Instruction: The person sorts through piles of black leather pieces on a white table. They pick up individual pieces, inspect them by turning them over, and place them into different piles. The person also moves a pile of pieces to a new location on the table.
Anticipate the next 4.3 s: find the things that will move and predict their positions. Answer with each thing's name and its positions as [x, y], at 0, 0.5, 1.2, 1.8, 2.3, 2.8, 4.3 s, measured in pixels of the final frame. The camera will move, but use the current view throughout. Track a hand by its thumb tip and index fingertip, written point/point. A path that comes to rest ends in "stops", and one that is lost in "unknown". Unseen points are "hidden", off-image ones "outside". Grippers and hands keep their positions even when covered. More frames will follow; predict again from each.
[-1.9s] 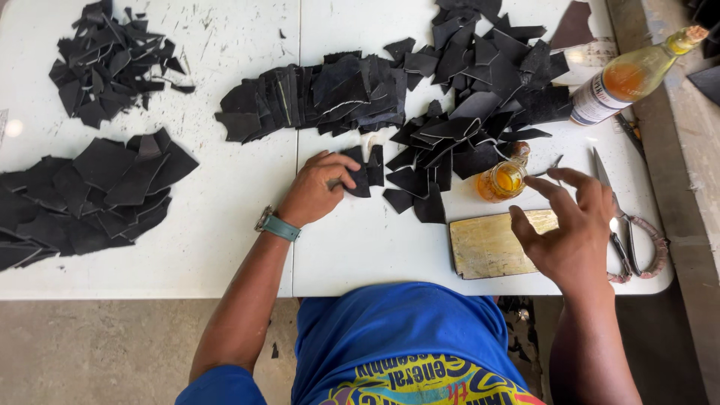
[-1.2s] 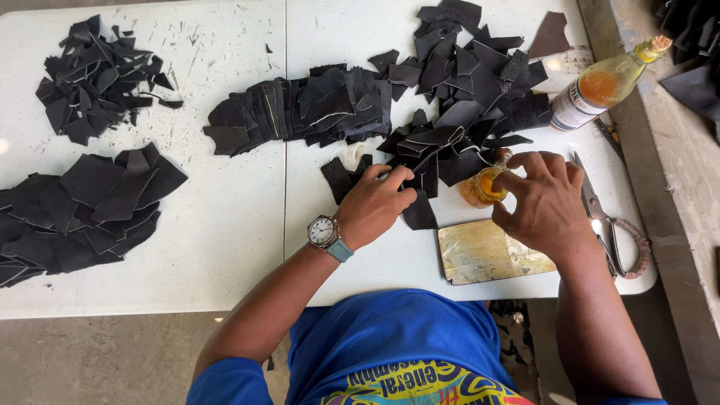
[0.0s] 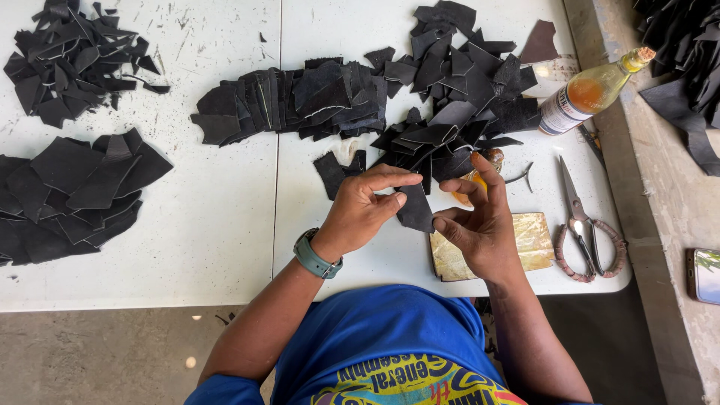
black leather piece, pointed polygon: [414, 207] [411, 206] [412, 201] [408, 207] [406, 220] [401, 215] [403, 183]
left hand: [403, 198]/[419, 179] [402, 186]/[418, 178] [414, 182]/[416, 163] [408, 179]/[409, 171] [410, 191]/[411, 181] [401, 183]/[404, 173] [405, 202]/[400, 160]
right hand: [436, 223]/[474, 158] [435, 223]/[473, 160] [435, 221]/[479, 159] [469, 222]/[466, 168] [464, 245]/[434, 190] [440, 265]/[426, 226] [458, 243]/[420, 186]

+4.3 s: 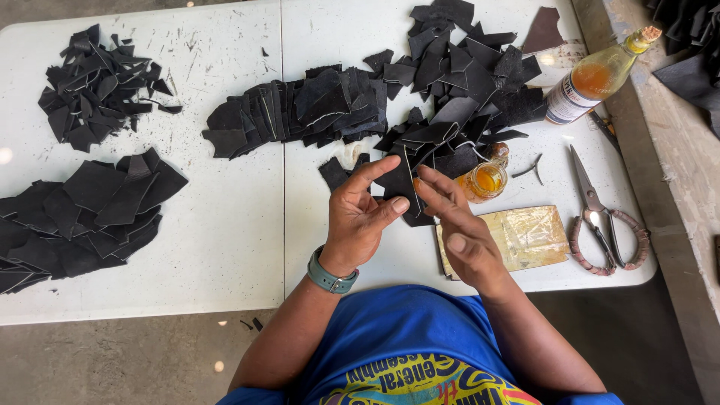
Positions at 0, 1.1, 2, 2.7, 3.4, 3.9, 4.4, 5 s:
black leather piece, pointed polygon: [399, 186] [339, 180] [337, 187] stops
black leather piece, short polygon: [421, 216] [421, 216] [405, 204] [402, 203] [409, 203] [404, 196] [405, 208] [309, 167]
left hand: [404, 204]/[397, 163] [342, 183]/[345, 175] [387, 202]/[385, 185] [402, 195]/[404, 185] [409, 214]/[412, 177] [406, 211]/[406, 171] [405, 219]/[409, 177] [316, 183]/[311, 177]
right hand: [455, 243]/[418, 187] [487, 240]/[490, 193] [422, 219]/[464, 151] [495, 204]/[499, 188] [436, 256]/[429, 202] [431, 269]/[423, 227] [429, 238]/[427, 189] [485, 252]/[487, 214]

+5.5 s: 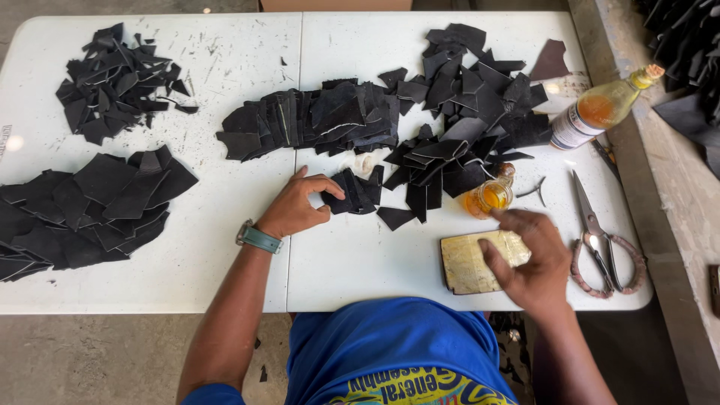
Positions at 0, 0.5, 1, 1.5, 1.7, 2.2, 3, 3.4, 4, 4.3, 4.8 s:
black leather piece, small angular: [396, 178] [405, 182] [412, 186] [416, 192] [414, 192] [450, 220] [436, 212] [435, 207] [436, 199] [435, 205] [389, 182]
left hand: [327, 205]/[335, 199] [433, 166]/[422, 161] [409, 194]/[403, 192] [413, 197]/[406, 158] [412, 195]/[402, 149] [442, 229]/[436, 213] [423, 217]/[433, 181] [421, 214]/[432, 176] [423, 207]/[432, 171] [420, 212]/[431, 176] [388, 182]/[370, 141]
right hand: [478, 243]/[491, 214] [480, 216]/[491, 193] [483, 217]/[496, 195] [503, 231]/[514, 202] [524, 226]/[545, 193] [462, 220]/[521, 150] [484, 251]/[459, 192] [458, 270]/[446, 217] [441, 286]/[435, 240] [444, 246]/[451, 192] [480, 272]/[480, 225]

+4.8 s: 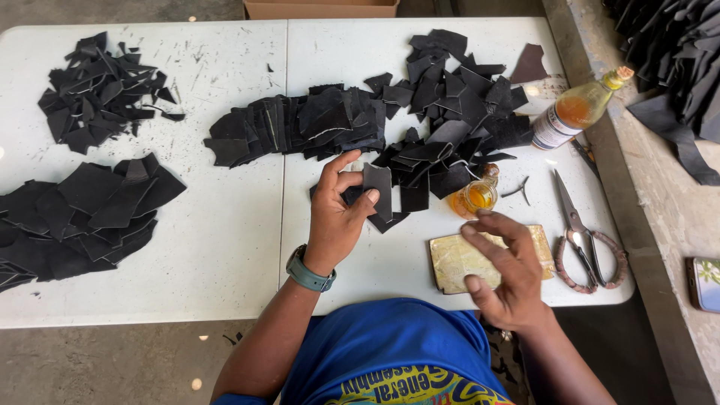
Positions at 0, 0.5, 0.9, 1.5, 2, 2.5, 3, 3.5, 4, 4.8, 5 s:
black leather piece, small angular: [378, 191] [324, 177] [322, 198] stops
black leather piece, squarish: [414, 195] [414, 195] [414, 195] [420, 197] [414, 191] [405, 187] [410, 188] [428, 217] [432, 225] [430, 217] [428, 213]
left hand: [377, 193]/[359, 154] [317, 187]/[317, 181] [304, 209]/[318, 207] [418, 223]/[408, 204] [393, 188]/[392, 171] [392, 194]/[396, 186] [397, 202]/[382, 165] [432, 234]/[439, 207] [421, 236]/[431, 198] [415, 229]/[426, 194] [416, 225]/[424, 190]
right hand: [468, 276]/[465, 232] [483, 242]/[504, 202] [488, 222]/[494, 200] [487, 221]/[491, 207] [473, 232]/[477, 204] [484, 223]/[493, 193] [515, 235]/[527, 208] [451, 241]/[499, 182] [455, 251]/[460, 196] [438, 282]/[439, 241] [437, 302]/[433, 266]

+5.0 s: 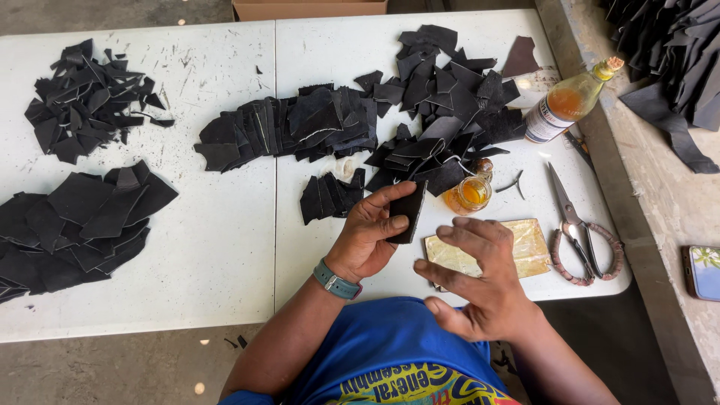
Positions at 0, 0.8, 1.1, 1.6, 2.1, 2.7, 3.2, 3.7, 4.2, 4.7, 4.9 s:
black leather piece, squarish: [406, 211] [291, 197] [308, 201] stops
black leather piece, long tapered: [381, 179] [381, 179] [381, 179] [416, 175] [422, 183] [445, 177] [429, 180] [431, 201] stops
left hand: [405, 221]/[412, 186] [294, 214]/[297, 205] [338, 201]/[329, 184] [422, 164]/[406, 153] [413, 179]/[412, 146] [443, 205]/[446, 163] [420, 207]/[427, 165] [420, 228]/[430, 183] [412, 223]/[420, 176] [422, 230]/[430, 184] [418, 226]/[425, 186]
right hand: [428, 299]/[423, 262] [473, 231]/[482, 204] [485, 215]/[490, 191] [483, 217]/[486, 205] [528, 209]/[577, 159] [447, 197]/[507, 132] [531, 209]/[489, 158] [488, 221]/[456, 164] [464, 246]/[444, 201] [459, 241]/[454, 181] [500, 244]/[472, 177]

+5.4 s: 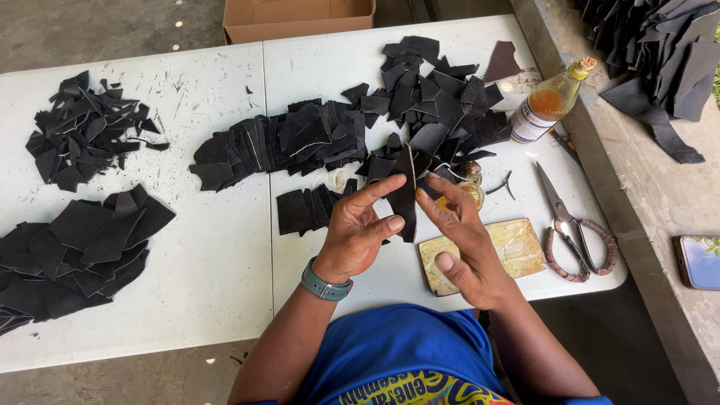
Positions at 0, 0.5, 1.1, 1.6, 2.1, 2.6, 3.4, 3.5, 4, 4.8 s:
black leather piece, long tapered: [403, 195] [400, 195] [399, 191] [394, 184] [392, 184] [401, 203] [409, 214] [406, 214] [386, 193] [286, 216]
left hand: [401, 224]/[402, 179] [396, 227]/[398, 186] [396, 224]/[395, 180] [396, 220]/[393, 173] [391, 221]/[390, 172] [392, 240]/[400, 189] [395, 252]/[407, 201] [395, 251]/[405, 200] [387, 219]/[386, 184] [272, 219]/[283, 213]
right hand: [442, 261]/[421, 199] [435, 255]/[423, 207] [438, 254]/[417, 210] [423, 261]/[412, 209] [425, 298]/[406, 251] [424, 254]/[420, 202] [443, 246]/[427, 200] [448, 254]/[430, 209] [446, 278]/[432, 234] [465, 238]/[472, 198]

